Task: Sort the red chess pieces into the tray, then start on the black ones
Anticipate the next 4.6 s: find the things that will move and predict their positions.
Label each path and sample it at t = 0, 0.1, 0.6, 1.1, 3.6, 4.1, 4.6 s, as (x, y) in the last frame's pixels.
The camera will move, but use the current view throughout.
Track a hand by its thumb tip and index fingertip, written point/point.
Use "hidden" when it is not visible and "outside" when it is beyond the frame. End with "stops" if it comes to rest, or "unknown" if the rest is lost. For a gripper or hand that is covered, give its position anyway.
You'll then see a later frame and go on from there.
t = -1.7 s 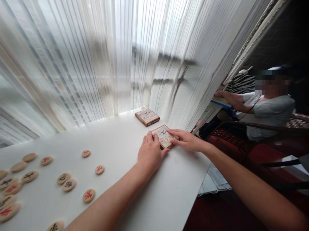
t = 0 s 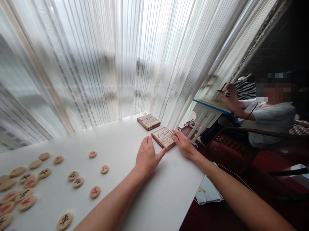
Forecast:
closed brown chess box: (164, 138) (161, 144) stops
brown chess box lid: (149, 121) (149, 121) (145, 122) (130, 126) hidden (150, 125) (149, 125)
left hand: (164, 149)/(153, 137) (158, 165)/(154, 151) unknown
right hand: (171, 139)/(171, 132) (171, 136)/(172, 130) (147, 122)/(149, 118) (130, 129)/(132, 123) unknown

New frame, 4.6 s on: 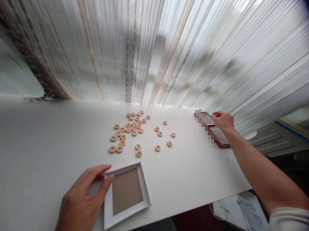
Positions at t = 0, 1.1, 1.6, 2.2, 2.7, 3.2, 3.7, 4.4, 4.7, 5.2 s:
white cardboard tray: (127, 192) (132, 190) stops
left hand: (110, 178)/(107, 168) (113, 174)/(120, 163) (101, 128)/(92, 142) (105, 133)/(89, 142) (103, 136)/(90, 142) (103, 136)/(90, 142) (104, 136)/(90, 142) (105, 136)/(90, 143) (107, 133)/(94, 143) (110, 133)/(101, 144)
right hand: (208, 114)/(212, 112) (157, 132)/(155, 131) (157, 135)/(155, 138) (166, 125)/(165, 131) (165, 126)/(164, 131) (164, 127)/(163, 133) (162, 126)/(163, 132) (162, 86)/(159, 89) (151, 110)/(150, 111) (149, 120)/(146, 118)

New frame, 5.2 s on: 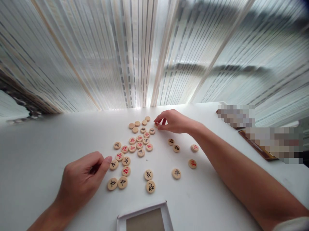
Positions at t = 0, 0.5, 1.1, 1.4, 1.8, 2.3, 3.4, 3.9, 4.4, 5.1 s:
red 帥 wooden chess piece: (135, 130) (135, 130) (135, 130) (135, 130) (135, 130) (135, 131) (136, 130) (143, 142) (151, 188) (153, 198)
red-marked wooden chess piece: (157, 124) (160, 133) stops
round wooden chess piece: (144, 122) (144, 122) (144, 122) (145, 125) (146, 125) (148, 127) (154, 130) stops
left hand: (108, 158)/(97, 176) (108, 157)/(98, 173) (124, 127)/(127, 126) (138, 132)/(140, 131) (139, 128)/(140, 131) (137, 127)/(138, 130) (138, 132)/(136, 131) (145, 150)/(142, 146) (155, 203)/(156, 190) (152, 206)/(156, 197)
right hand: (159, 128)/(154, 125) (164, 127)/(162, 125) (149, 122)/(138, 118) (148, 126)/(142, 129) (147, 127)/(146, 130) (148, 124)/(145, 125) (149, 122)/(146, 124) (144, 158)/(146, 157) (144, 211)/(153, 210) (151, 212)/(153, 222)

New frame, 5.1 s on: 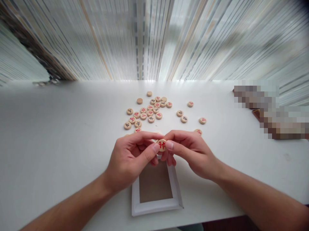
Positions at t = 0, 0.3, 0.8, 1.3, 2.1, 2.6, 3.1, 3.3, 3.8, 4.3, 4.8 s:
red 帥 wooden chess piece: (162, 145) (164, 146) (159, 141) (162, 145) (167, 149) (166, 149) (164, 147) (162, 143) stops
left hand: (162, 146)/(165, 141) (164, 153)/(169, 143) (159, 142)/(162, 137) (164, 149)/(166, 140) (169, 156)/(171, 147) (170, 156)/(172, 144) (166, 152)/(168, 142) (164, 149)/(165, 139) (159, 146)/(162, 139) (158, 148)/(161, 144) (163, 148)/(163, 137)
right hand: (163, 145)/(162, 155) (162, 143)/(167, 156) (159, 141)/(157, 136) (155, 156)/(160, 143) (159, 164)/(167, 153) (164, 158)/(166, 153) (164, 147)/(162, 149) (159, 155)/(159, 145) (165, 146)/(161, 138) (164, 144)/(162, 139) (164, 145)/(159, 137)

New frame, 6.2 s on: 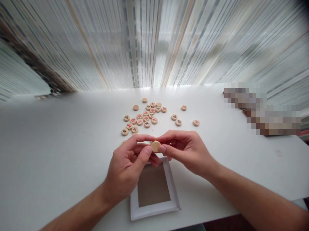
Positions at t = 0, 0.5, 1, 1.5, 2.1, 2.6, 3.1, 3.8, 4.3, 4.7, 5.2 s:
red 帥 wooden chess piece: (155, 146) (157, 147) (160, 152) (157, 153) (152, 146) (153, 164) (137, 176) (134, 169) stops
left hand: (155, 146)/(157, 142) (161, 153)/(160, 143) (160, 159)/(163, 149) (157, 147)/(157, 150) (157, 151)/(153, 145) (134, 131)/(138, 127) (133, 156)/(134, 158) (132, 165)/(135, 169) (130, 150)/(128, 159) (119, 141)/(118, 147) (134, 109)/(136, 104)
right hand: (157, 150)/(154, 142) (158, 152)/(156, 143) (159, 161)/(161, 148) (156, 157)/(155, 147) (155, 159)/(151, 150) (152, 171)/(152, 164) (136, 179)/(139, 176) (138, 172)/(135, 173) (158, 145)/(156, 149) (168, 128)/(166, 132) (158, 111)/(156, 109)

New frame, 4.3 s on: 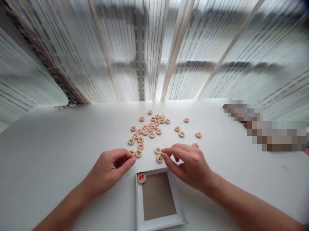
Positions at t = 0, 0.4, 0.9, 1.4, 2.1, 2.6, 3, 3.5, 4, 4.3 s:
left hand: (138, 158)/(135, 167) (128, 149)/(126, 155) (141, 120)/(142, 115) (143, 116)/(145, 120) (142, 116)/(143, 118) (142, 116)/(142, 118) (140, 114)/(140, 116) (141, 116)/(141, 118) stops
right hand: (164, 154)/(162, 157) (173, 138)/(171, 142) (163, 122)/(161, 120) (151, 114)/(147, 115) (154, 114)/(152, 118) (157, 105)/(156, 108) (179, 108)/(176, 111) (165, 117)/(157, 119) (167, 117)/(162, 118) (166, 122)/(165, 125)

